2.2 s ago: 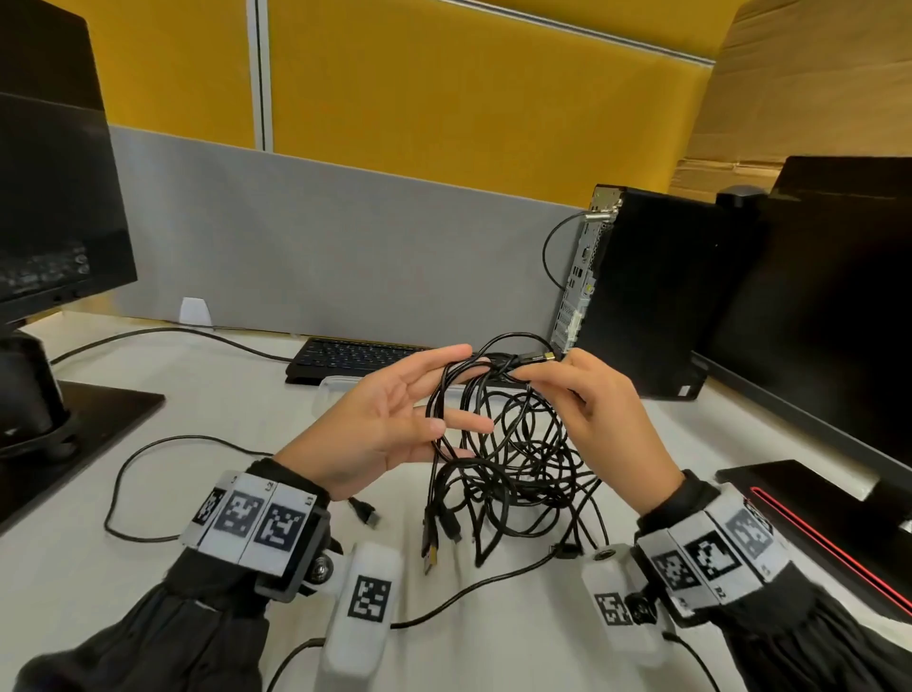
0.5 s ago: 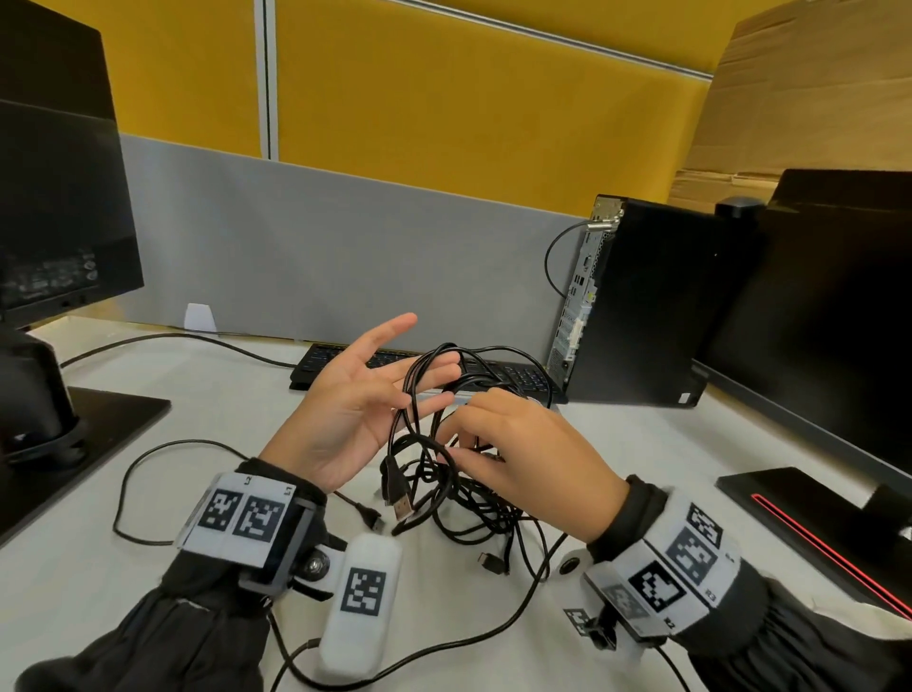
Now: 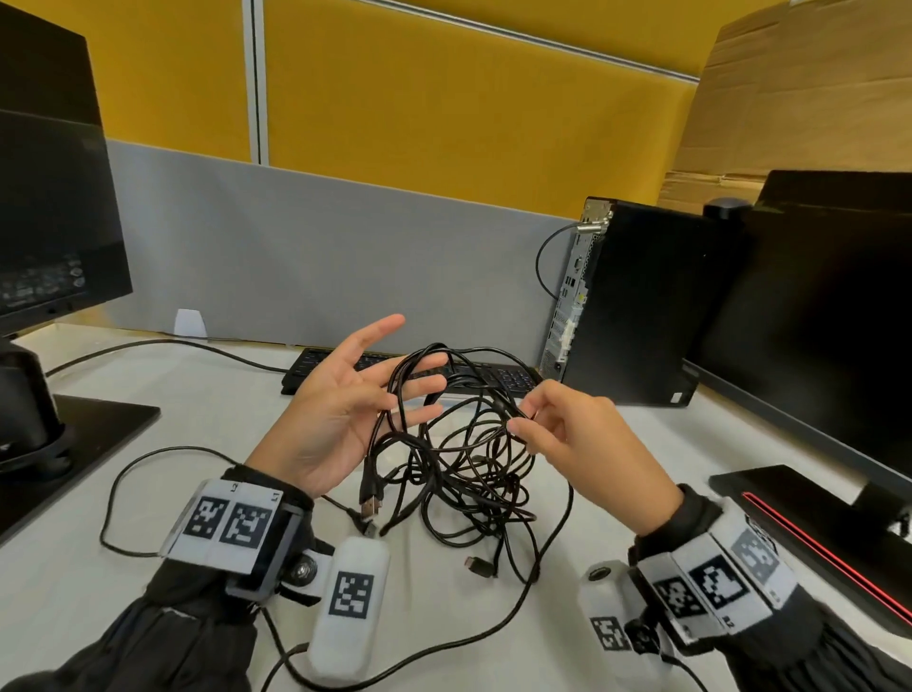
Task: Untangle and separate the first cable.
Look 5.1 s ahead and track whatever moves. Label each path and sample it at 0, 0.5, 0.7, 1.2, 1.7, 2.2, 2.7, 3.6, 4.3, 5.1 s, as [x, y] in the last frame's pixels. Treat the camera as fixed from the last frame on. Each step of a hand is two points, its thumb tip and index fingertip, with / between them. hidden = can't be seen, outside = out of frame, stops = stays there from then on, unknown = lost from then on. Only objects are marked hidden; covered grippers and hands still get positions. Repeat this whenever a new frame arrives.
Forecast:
tangled bundle of black cables: [463, 449] [461, 452] [446, 456] [481, 474] [488, 489] [487, 489] [478, 476] [515, 475] [530, 487] [534, 481]
left hand: [395, 405]/[415, 321] [399, 398]/[413, 315] [395, 406]/[420, 314] [463, 471]/[479, 411] [476, 411]/[479, 441] [448, 371]/[411, 402] [375, 351]/[342, 381] [528, 316]/[511, 354] [403, 286]/[410, 280] [253, 245]/[230, 284]
right hand: [504, 419]/[515, 419] [504, 391]/[505, 382] [449, 453]/[426, 433] [475, 395]/[472, 347] [451, 378]/[446, 389] [503, 358]/[479, 392] [533, 356]/[507, 368] [529, 370]/[531, 394] [564, 378]/[583, 411] [560, 385]/[570, 410]

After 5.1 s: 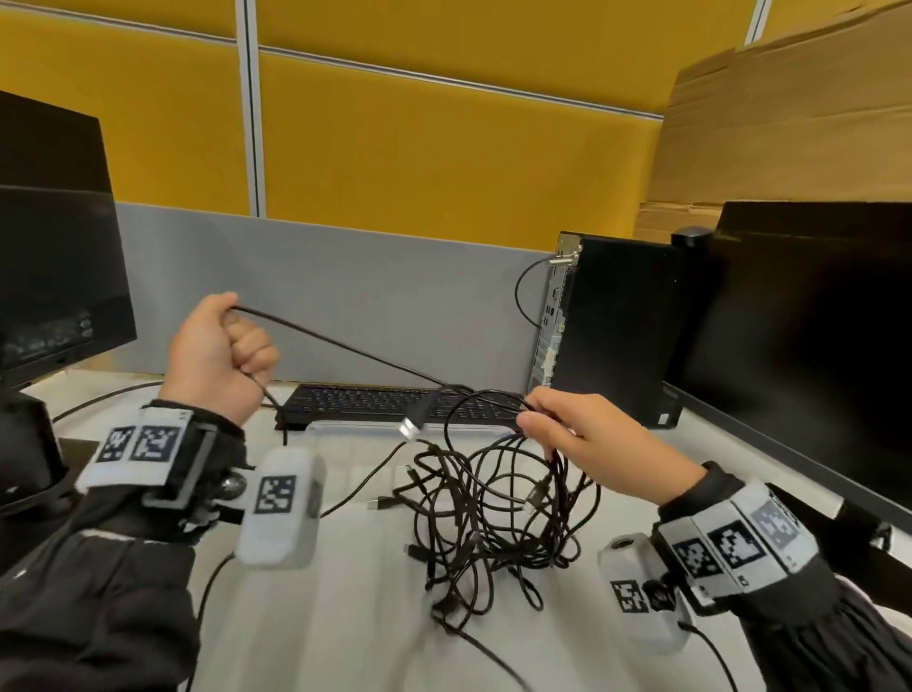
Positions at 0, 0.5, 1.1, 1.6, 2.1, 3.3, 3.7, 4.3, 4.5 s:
tangled bundle of black cables: [496, 507] [493, 500] [497, 514] [520, 521] [518, 522] [536, 543] [536, 537] [528, 542] [530, 542]
single black cable: [271, 320] [297, 318] [333, 315] [210, 310] [169, 381] [271, 306] [334, 323] [452, 357] [431, 343]
left hand: [238, 298]/[214, 335] [458, 374]/[434, 414] [323, 282]/[290, 315] [151, 272]/[142, 302] [463, 374]/[477, 398] [214, 257]/[218, 301] [478, 407]/[500, 340] [479, 340]/[430, 368] [437, 320]/[402, 350]
right hand: [518, 414]/[529, 437] [501, 394]/[511, 417] [506, 431]/[529, 447] [528, 445]/[541, 458] [515, 420]/[529, 439] [561, 487]/[589, 488] [544, 453]/[567, 476] [536, 485]/[572, 462] [533, 495]/[565, 463]

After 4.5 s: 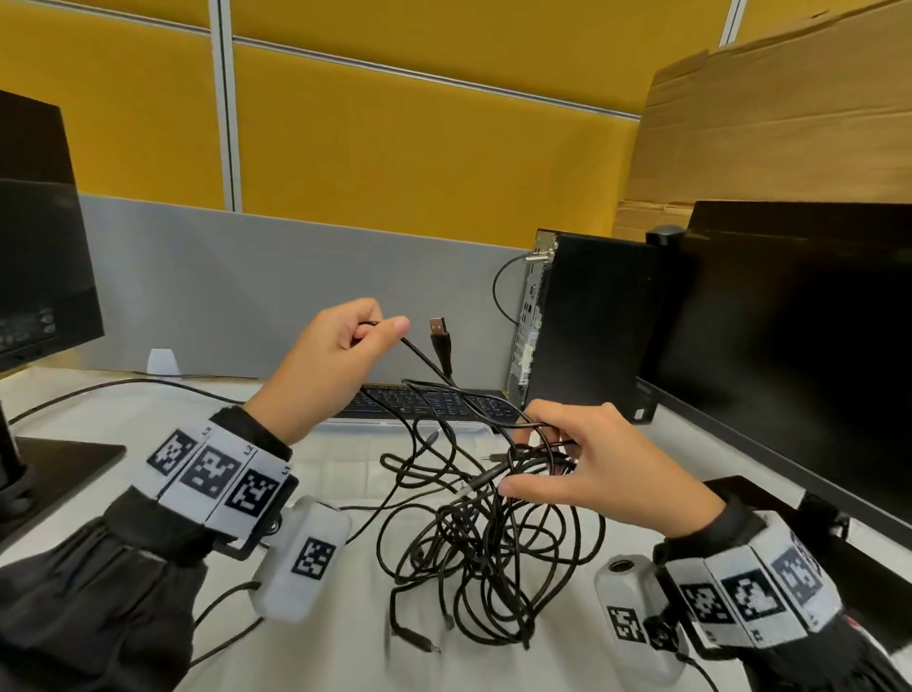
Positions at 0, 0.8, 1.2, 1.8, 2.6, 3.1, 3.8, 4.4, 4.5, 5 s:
tangled bundle of black cables: [492, 535] [480, 534] [477, 537] [460, 545] [455, 562] [540, 485] [554, 467] [557, 446] [558, 438] [600, 526]
single black cable: [396, 338] hidden hidden hidden [256, 384] [320, 547] [375, 483] [350, 427] [344, 427] [327, 457]
left hand: [403, 315]/[367, 345] [499, 454]/[438, 414] [485, 461]/[436, 422] [456, 476]/[429, 448] [238, 239]/[267, 246] [302, 364]/[263, 403] [438, 371]/[428, 391] [371, 324]/[380, 352] [346, 304]/[358, 330] [323, 295]/[342, 319]
right hand: [494, 488]/[529, 456] [499, 414]/[496, 429] [502, 416]/[508, 423] [529, 346]/[518, 360] [476, 484]/[457, 418] [587, 400]/[577, 392] [630, 376]/[647, 372] [644, 409]/[649, 404] [642, 415]/[630, 405] [643, 453]/[632, 411]

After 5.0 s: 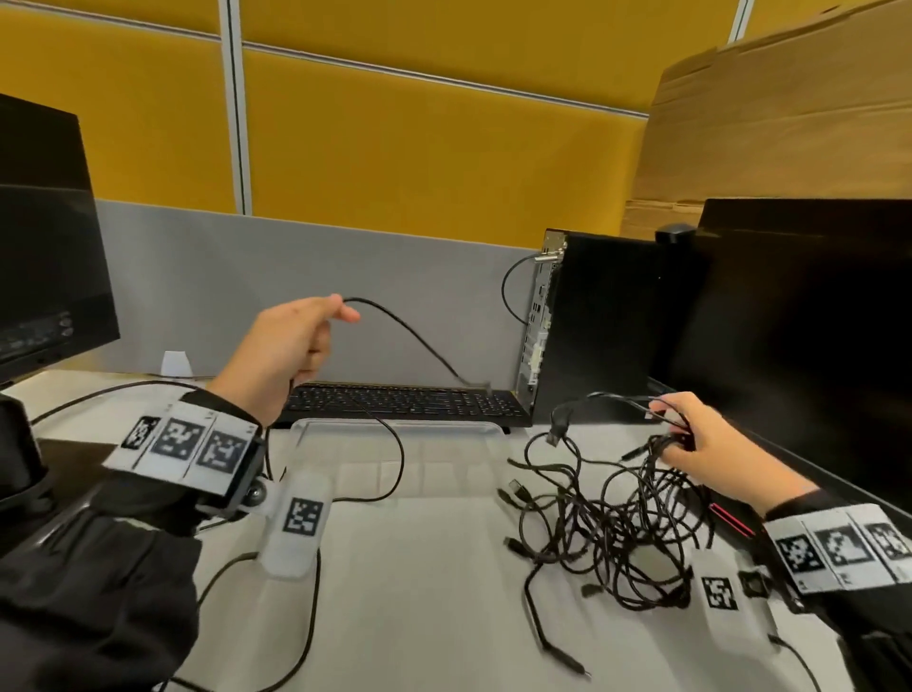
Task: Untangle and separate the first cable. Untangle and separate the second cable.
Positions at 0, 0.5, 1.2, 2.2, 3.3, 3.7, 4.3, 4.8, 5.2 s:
tangled bundle of black cables: [616, 525] [543, 522] [543, 522] [543, 522] [543, 522] [658, 538] [444, 544] [419, 555] [373, 541]
single black cable: [342, 457] [295, 560] [234, 569] [176, 425] [683, 269] [714, 334] [616, 475] [572, 446] [572, 446]
left hand: [337, 297]/[356, 320] [308, 476]/[261, 499] [277, 509]/[276, 504] [219, 401]/[195, 424] [523, 383]/[508, 381] [596, 551]/[624, 517] [402, 478]/[415, 485] [399, 508]/[398, 502] [408, 444]/[416, 392]
right hand: [656, 452]/[644, 411] [538, 420]/[518, 391] [268, 572]/[262, 456] [305, 357]/[278, 346] [676, 227]/[670, 257] [684, 316]/[679, 324] [588, 434]/[583, 433] [526, 514]/[534, 526] [455, 424]/[439, 443]

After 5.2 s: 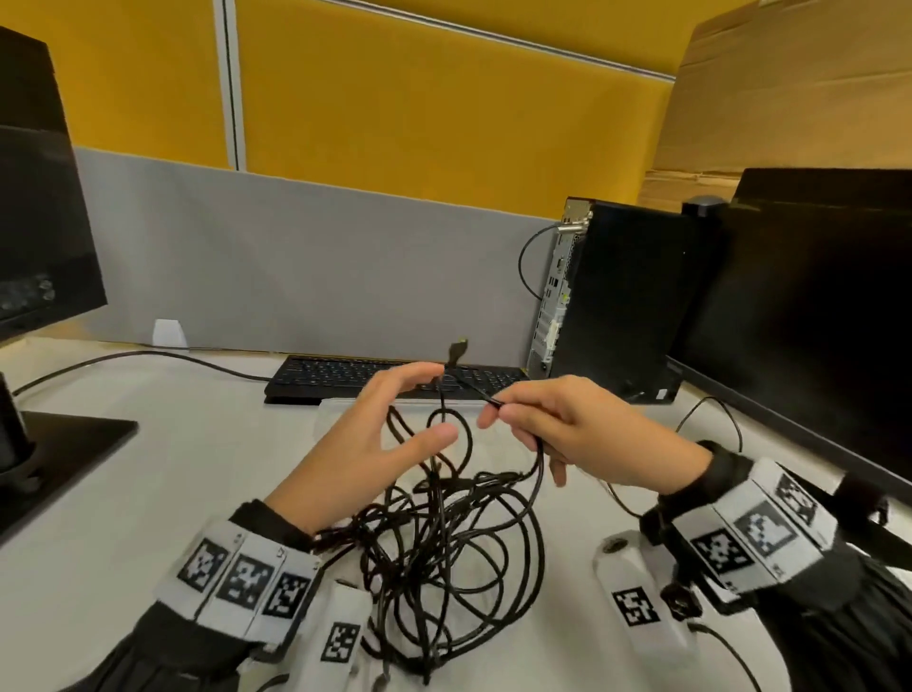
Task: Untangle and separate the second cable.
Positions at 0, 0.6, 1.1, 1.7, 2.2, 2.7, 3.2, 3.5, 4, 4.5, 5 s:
tangled bundle of black cables: [449, 549] [388, 520] [384, 521] [380, 529] [388, 518] [386, 523] [407, 523] [411, 496] [438, 503] [428, 496] [442, 526]
left hand: [448, 427]/[450, 370] [338, 359]/[363, 367] [342, 365]/[329, 380] [397, 433]/[411, 412] [410, 441]/[420, 383] [439, 468]/[425, 374] [401, 404]/[409, 377] [373, 399]/[374, 372] [397, 421]/[402, 424] [371, 396]/[382, 380] [440, 486]/[447, 421]
right hand: [494, 405]/[476, 426] [426, 345]/[400, 361] [473, 368]/[467, 374] [456, 398]/[447, 403] [447, 467]/[439, 485] [404, 469]/[426, 474] [431, 409]/[404, 423] [489, 380]/[466, 409] [557, 350]/[521, 335] [571, 381]/[566, 378] [460, 422]/[449, 419]

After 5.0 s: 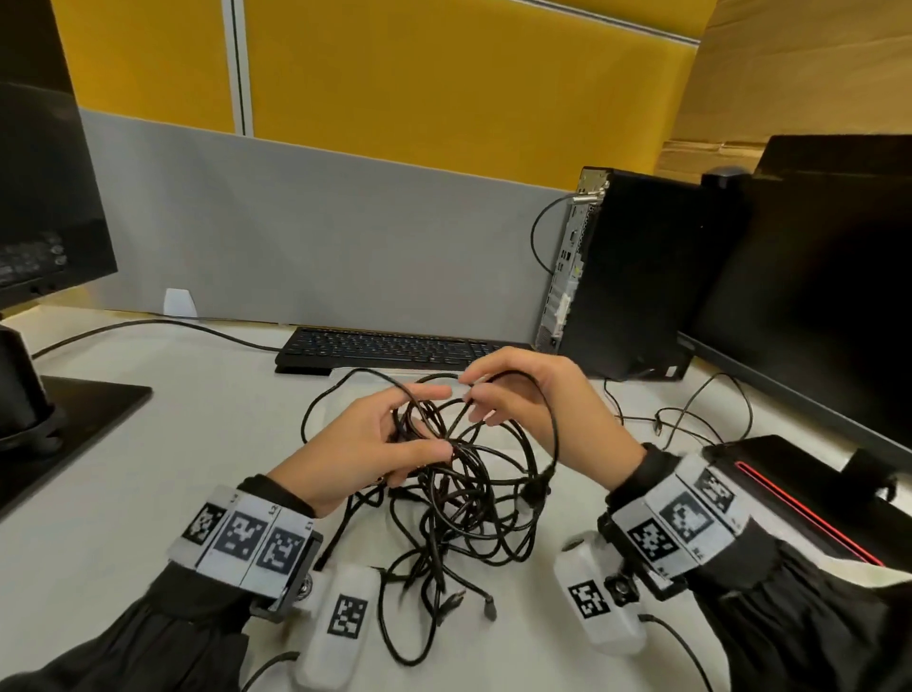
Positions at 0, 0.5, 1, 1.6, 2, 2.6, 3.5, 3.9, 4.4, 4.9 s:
tangled bundle of black cables: [456, 485] [422, 461] [410, 438] [387, 434] [415, 438] [407, 442] [388, 450] [414, 426] [428, 486] [408, 489]
left hand: [453, 449]/[459, 387] [412, 379]/[409, 337] [354, 348]/[345, 329] [337, 336]/[329, 325] [380, 355]/[376, 350] [350, 341]/[351, 353] [281, 328]/[287, 358] [305, 319]/[323, 356] [444, 399]/[437, 358] [421, 389]/[401, 435]
right hand: [473, 387]/[463, 384] [452, 465]/[452, 465] [535, 351]/[534, 394] [572, 353]/[566, 388] [595, 300]/[573, 331] [713, 301]/[701, 347] [440, 430]/[439, 449] [496, 370]/[488, 378] [432, 356]/[428, 366] [560, 303]/[550, 317]

